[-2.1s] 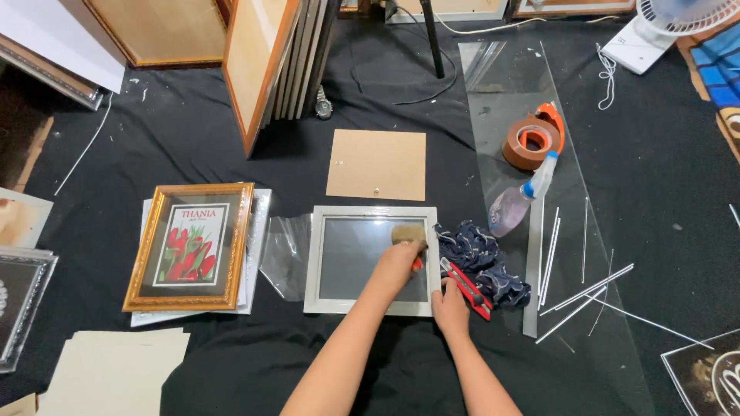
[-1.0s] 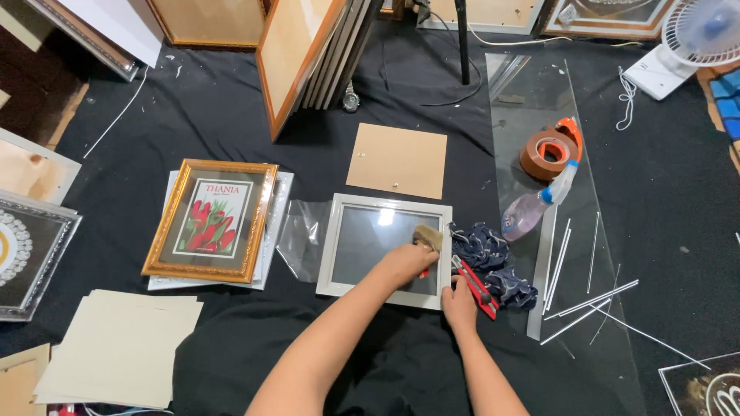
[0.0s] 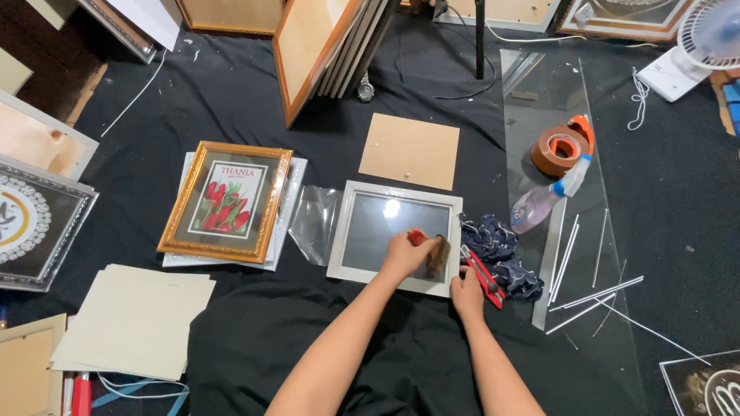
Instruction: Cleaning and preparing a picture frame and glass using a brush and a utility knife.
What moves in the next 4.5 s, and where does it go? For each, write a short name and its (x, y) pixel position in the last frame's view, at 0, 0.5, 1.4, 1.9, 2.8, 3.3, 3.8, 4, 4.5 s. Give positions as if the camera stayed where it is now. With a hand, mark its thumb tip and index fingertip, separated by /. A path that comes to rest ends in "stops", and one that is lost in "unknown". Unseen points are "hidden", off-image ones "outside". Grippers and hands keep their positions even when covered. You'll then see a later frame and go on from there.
paintbrush with red-tipped handle: (430, 248) (395, 257) (358, 210) (366, 207) (367, 205) (355, 262) (369, 202) (375, 216) (447, 222)
left hand: (435, 243)/(431, 243) (395, 260)/(395, 252) (365, 219)/(363, 214) (373, 223)/(370, 206) (372, 221)/(372, 202) (362, 278)/(358, 264) (376, 211)/(374, 202) (389, 223)/(392, 222) (447, 237)/(451, 233)

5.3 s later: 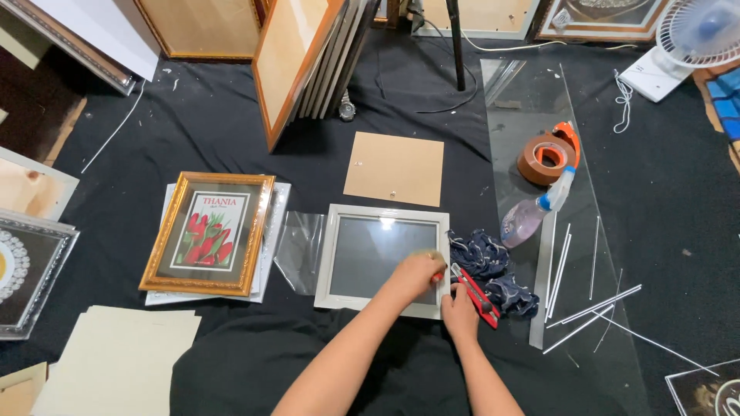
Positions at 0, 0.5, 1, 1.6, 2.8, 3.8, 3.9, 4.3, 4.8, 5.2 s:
paintbrush with red-tipped handle: (435, 267) (422, 269) (395, 263) (381, 253) (367, 291) (434, 283) (399, 250) (437, 270) (423, 245) (359, 232)
left hand: (430, 277)/(434, 276) (424, 279)/(421, 276) (392, 278)/(394, 271) (383, 261)/(384, 249) (371, 291)/(370, 286) (441, 288)/(437, 282) (409, 267)/(408, 256) (435, 263)/(438, 261) (427, 252)/(430, 244) (389, 245)/(380, 243)

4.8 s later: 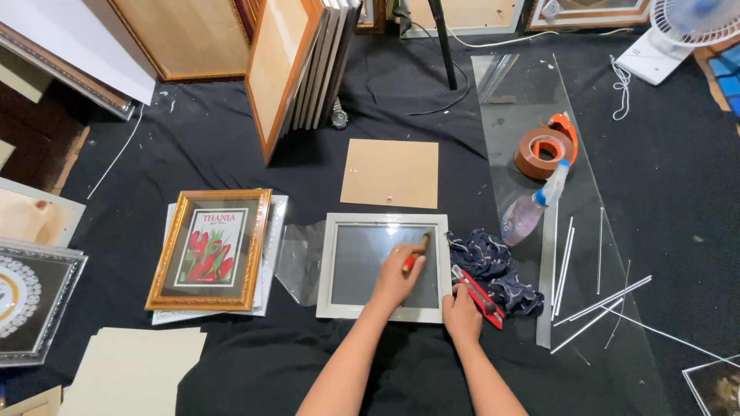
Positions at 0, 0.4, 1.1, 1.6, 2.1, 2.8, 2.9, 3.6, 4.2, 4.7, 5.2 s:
paintbrush with red-tipped handle: (417, 252) (357, 240) (420, 250) (428, 309) (420, 252) (420, 316) (418, 318) (417, 273) (371, 240) (364, 229) (354, 236)
left hand: (422, 258)/(425, 250) (388, 252)/(378, 250) (429, 271)/(427, 271) (417, 315)/(416, 318) (416, 278)/(421, 273) (419, 327)/(425, 322) (427, 315)/(426, 306) (425, 281)/(422, 274) (382, 257)/(379, 242) (381, 247)/(375, 240) (375, 250)/(370, 234)

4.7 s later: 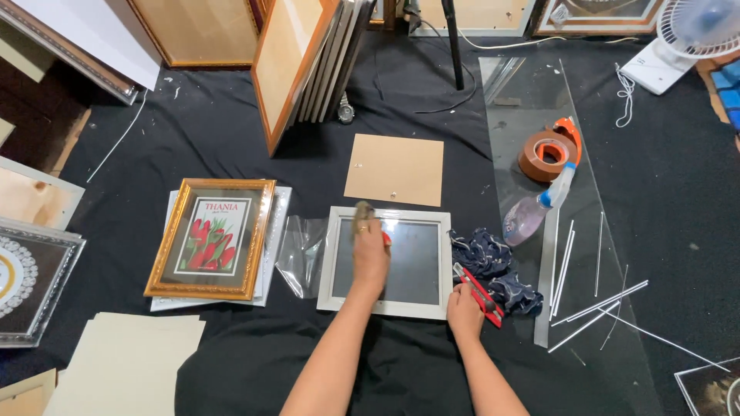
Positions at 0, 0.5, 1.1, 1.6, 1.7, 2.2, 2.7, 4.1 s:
paintbrush with red-tipped handle: (370, 224) (358, 231) (428, 238) (433, 306) (425, 279) (378, 268) (406, 298) (342, 286)
left hand: (387, 242)/(381, 235) (379, 246)/(374, 229) (427, 258)/(436, 250) (438, 318)/(437, 307) (424, 289)/(425, 286) (394, 289)/(392, 282) (422, 325)/(413, 311) (316, 286)/(318, 289)
right hand: (456, 293)/(455, 293) (458, 294)/(454, 294) (458, 294)/(455, 293) (455, 292)/(453, 293) (456, 294)/(453, 294) (457, 295)/(453, 293) (455, 293)/(432, 304) (343, 277)/(348, 279)

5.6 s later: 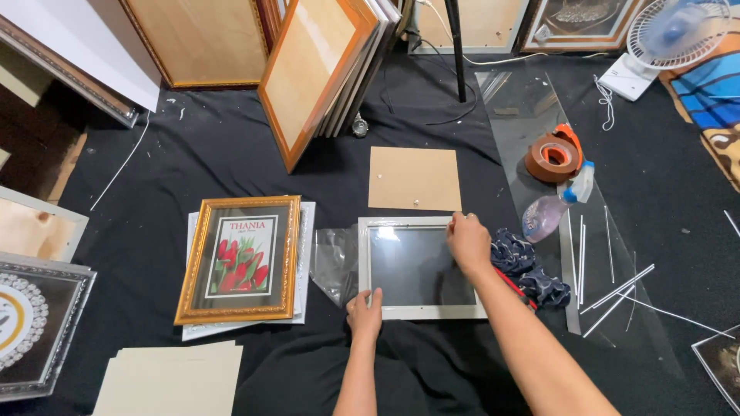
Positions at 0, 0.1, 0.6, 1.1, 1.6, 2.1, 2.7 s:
paintbrush with red-tipped handle: (454, 229) (434, 234) (441, 230) (462, 223) (478, 279) (507, 283) (530, 271)
left hand: (381, 290)/(370, 294) (380, 289)/(370, 294) (379, 291)/(373, 294) (379, 292)/(372, 295) (386, 293)/(374, 296) (379, 298)/(372, 299) (384, 319)/(345, 305)
right hand: (453, 224)/(456, 227) (440, 217)/(443, 224) (449, 216)/(452, 223) (466, 212)/(470, 223) (476, 268)/(483, 274) (509, 287)/(512, 294) (496, 314)/(519, 285)

